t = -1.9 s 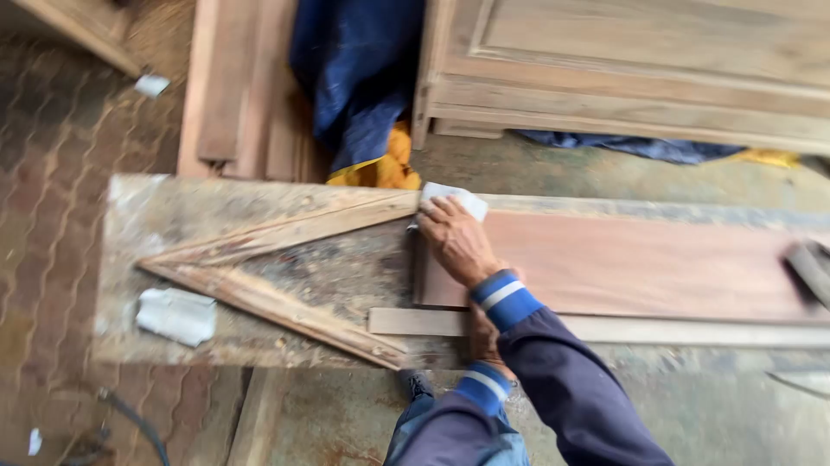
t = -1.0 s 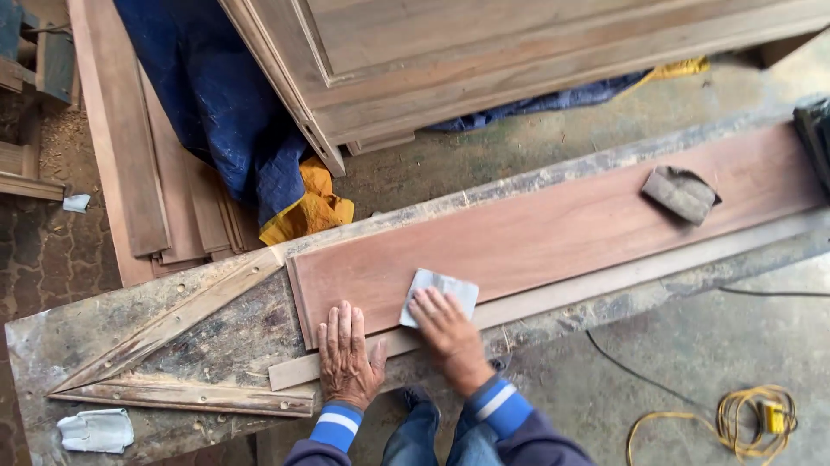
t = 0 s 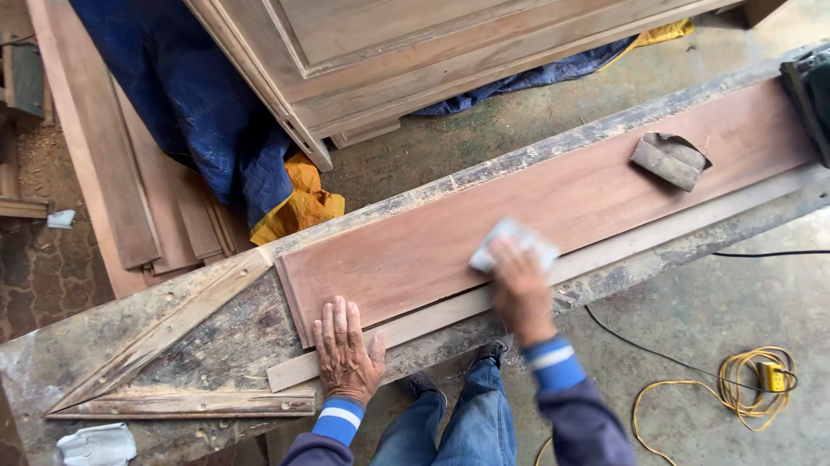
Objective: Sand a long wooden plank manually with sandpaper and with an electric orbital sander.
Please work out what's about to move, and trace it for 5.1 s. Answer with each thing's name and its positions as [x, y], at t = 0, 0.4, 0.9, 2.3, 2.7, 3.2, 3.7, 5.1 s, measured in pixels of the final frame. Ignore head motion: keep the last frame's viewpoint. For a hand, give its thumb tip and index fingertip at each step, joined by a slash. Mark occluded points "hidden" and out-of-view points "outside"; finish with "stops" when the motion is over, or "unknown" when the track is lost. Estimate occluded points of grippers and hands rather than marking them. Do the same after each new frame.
white and blue folded sandpaper: [514, 250] [431, 292] [509, 228] [391, 269] [388, 270] [542, 232] [472, 238] [608, 189]
gray-brown sandpaper block: [670, 160] [670, 160] [670, 160] [476, 292] [482, 279] [674, 192] [599, 190] [751, 152]
left hand: [380, 334]/[350, 302] [387, 334]/[357, 304] [491, 240]/[490, 214] [393, 292]/[402, 253] [396, 295]/[401, 254] [549, 257]/[552, 212] [484, 264]/[485, 221] [609, 197]/[606, 190]
right hand: [507, 269]/[494, 249] [417, 322]/[403, 301] [591, 201]/[594, 164] [462, 313]/[464, 283] [466, 296]/[472, 270] [652, 198]/[668, 177] [577, 206]/[585, 177] [730, 155]/[746, 133]

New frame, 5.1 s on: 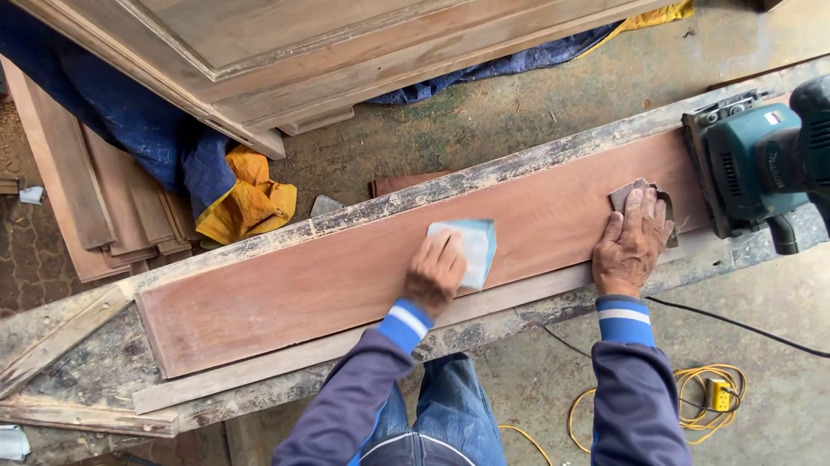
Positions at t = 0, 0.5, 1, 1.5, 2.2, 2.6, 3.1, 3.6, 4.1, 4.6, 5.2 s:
white and blue folded sandpaper: [460, 252] [443, 227] [513, 230] [511, 235] [428, 258] [325, 279] [328, 280] [329, 280] [329, 279] [325, 281] [318, 285]
gray-brown sandpaper block: [642, 211] [643, 208] [645, 207] [644, 205] [646, 204] [442, 253] [432, 255] [430, 237] [428, 232] [396, 289] [440, 290]
left hand: [459, 263]/[458, 254] [432, 240]/[443, 213] [503, 249]/[507, 220] [507, 254]/[510, 231] [413, 278]/[428, 251] [311, 304]/[325, 275] [314, 307]/[327, 276] [312, 307]/[325, 276] [310, 308]/[325, 276] [314, 308]/[322, 277] [301, 311]/[314, 281]
right hand: [615, 214]/[638, 189] [614, 212]/[637, 187] [614, 212]/[638, 186] [613, 211]/[636, 184] [615, 212]/[636, 187] [421, 274]/[419, 244] [415, 275]/[407, 250] [410, 255]/[406, 230] [414, 249]/[408, 227] [377, 312]/[367, 285] [425, 311]/[420, 284]

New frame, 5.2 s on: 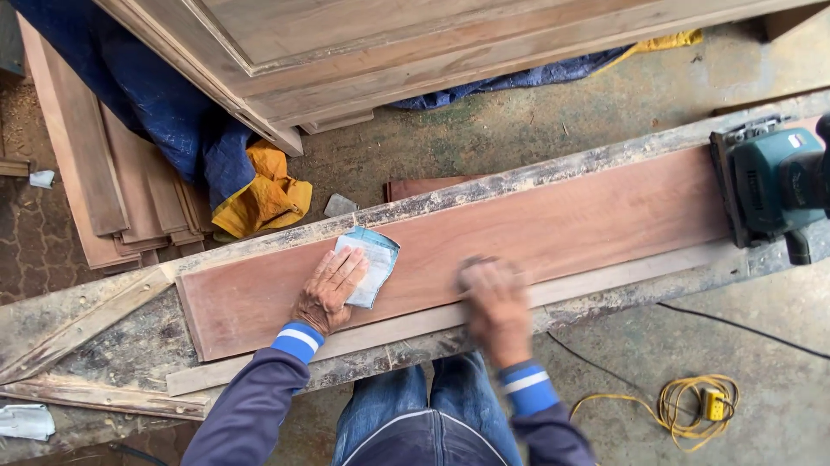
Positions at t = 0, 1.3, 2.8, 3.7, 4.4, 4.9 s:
white and blue folded sandpaper: [366, 267] [350, 268] [527, 260] [368, 274] [330, 266] [331, 265]
gray-brown sandpaper block: [489, 277] [465, 288] [633, 236] [639, 229] [586, 230] [588, 213]
left hand: [346, 291]/[364, 262] [332, 291]/[352, 263] [519, 292]/[533, 253] [398, 292]/[386, 259] [357, 290]/[340, 252] [359, 291]/[341, 250]
right hand: [472, 296]/[470, 270] [445, 286]/[459, 273] [609, 246]/[620, 224] [617, 244]/[625, 221] [561, 248]/[565, 223] [557, 231]/[562, 206]

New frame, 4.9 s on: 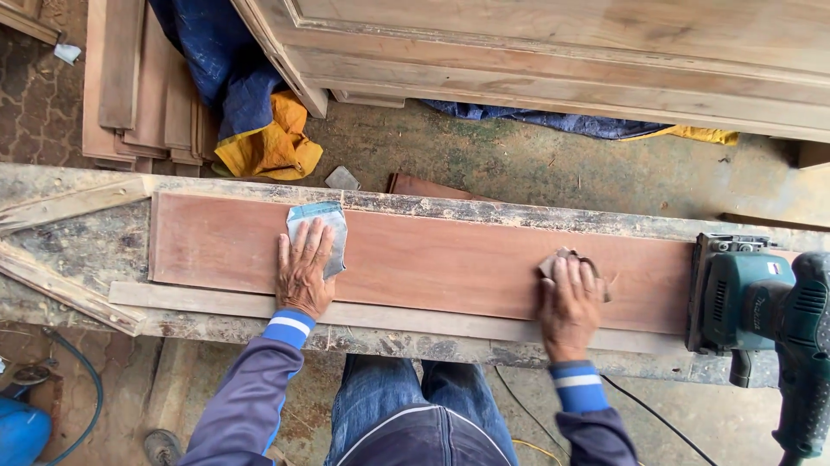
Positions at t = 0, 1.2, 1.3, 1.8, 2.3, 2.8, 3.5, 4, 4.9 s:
white and blue folded sandpaper: [316, 238] [309, 238] [309, 238] [311, 239] [191, 226] stops
gray-brown sandpaper block: [573, 273] [444, 244] [394, 245] [400, 234] [401, 241] [415, 245] [325, 233] [348, 235] [425, 260]
left hand: [335, 271]/[330, 228] [329, 272]/[320, 226] [330, 272]/[319, 226] [323, 270]/[319, 227] [212, 260]/[199, 216] [209, 266]/[194, 217] stops
right hand: [539, 280]/[552, 258] [440, 261]/[426, 233] [387, 265]/[376, 233] [400, 260]/[378, 225] [392, 252]/[384, 222] [393, 241]/[403, 220] [336, 251]/[318, 220] [349, 252]/[332, 223] [406, 262]/[414, 244]

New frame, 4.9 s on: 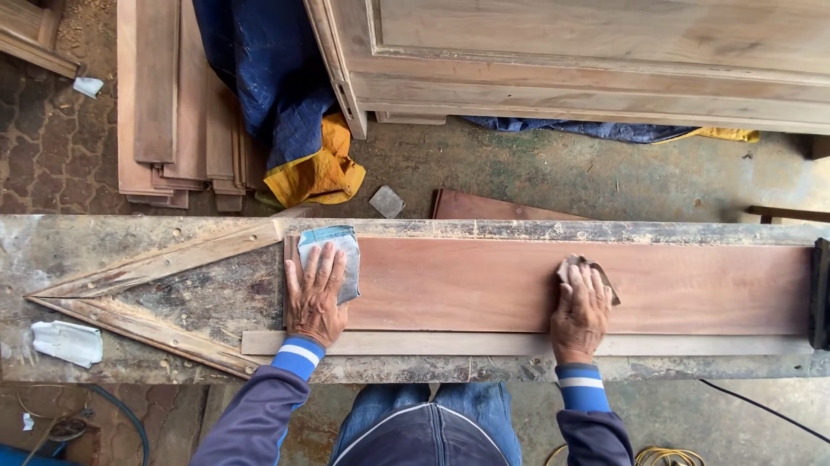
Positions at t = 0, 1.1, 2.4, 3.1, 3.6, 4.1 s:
white and blue folded sandpaper: [329, 263] [330, 259] [326, 260] [323, 263] [325, 263] [380, 274]
gray-brown sandpaper block: [587, 280] [642, 265] [470, 322] [573, 296] [591, 299] [631, 303]
left hand: [342, 298]/[341, 252] [342, 294]/[343, 250] [345, 298]/[339, 251] [344, 299]/[337, 254] [343, 300]/[340, 256] [411, 298]/[393, 262]
right hand: [565, 283]/[572, 265] [616, 260]/[629, 246] [458, 339]/[462, 315] [549, 303]/[556, 284] [565, 306]/[575, 290] [610, 320]/[617, 298]

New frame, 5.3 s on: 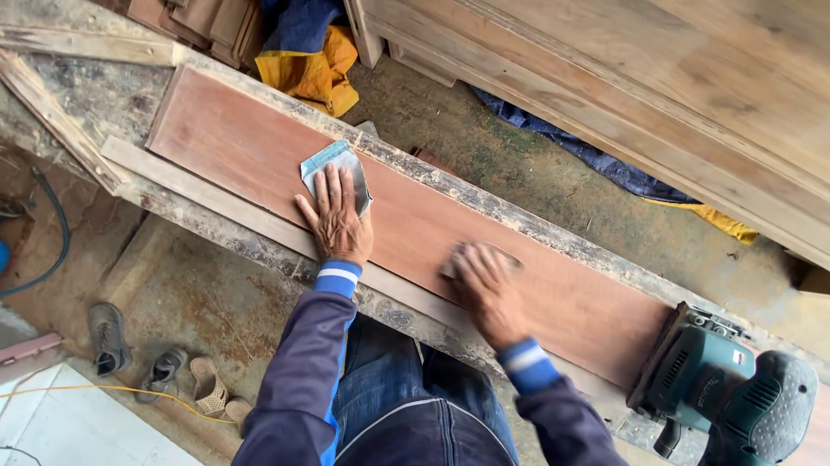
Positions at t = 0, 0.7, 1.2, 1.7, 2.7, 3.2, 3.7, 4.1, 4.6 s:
white and blue folded sandpaper: [336, 177] [336, 174] [338, 172] [339, 172] [337, 175] [554, 296] [275, 162] [196, 136] [201, 130]
gray-brown sandpaper block: [480, 264] [422, 213] [442, 226] [497, 241] [543, 247] [622, 310] [411, 274] [437, 278] [349, 220]
left hand: [368, 205]/[342, 169] [370, 203]/[344, 164] [370, 203]/[344, 161] [371, 202]/[344, 162] [367, 208]/[343, 167] [537, 311]/[565, 288] [316, 183]/[285, 150] [236, 154]/[205, 126] [240, 151]/[205, 118]
right hand: [468, 283]/[460, 255] [424, 237]/[403, 212] [452, 249]/[420, 223] [498, 266]/[475, 237] [527, 262]/[532, 234] [599, 318]/[614, 298] [405, 297]/[395, 269] [428, 302]/[416, 274] [347, 245]/[325, 218]

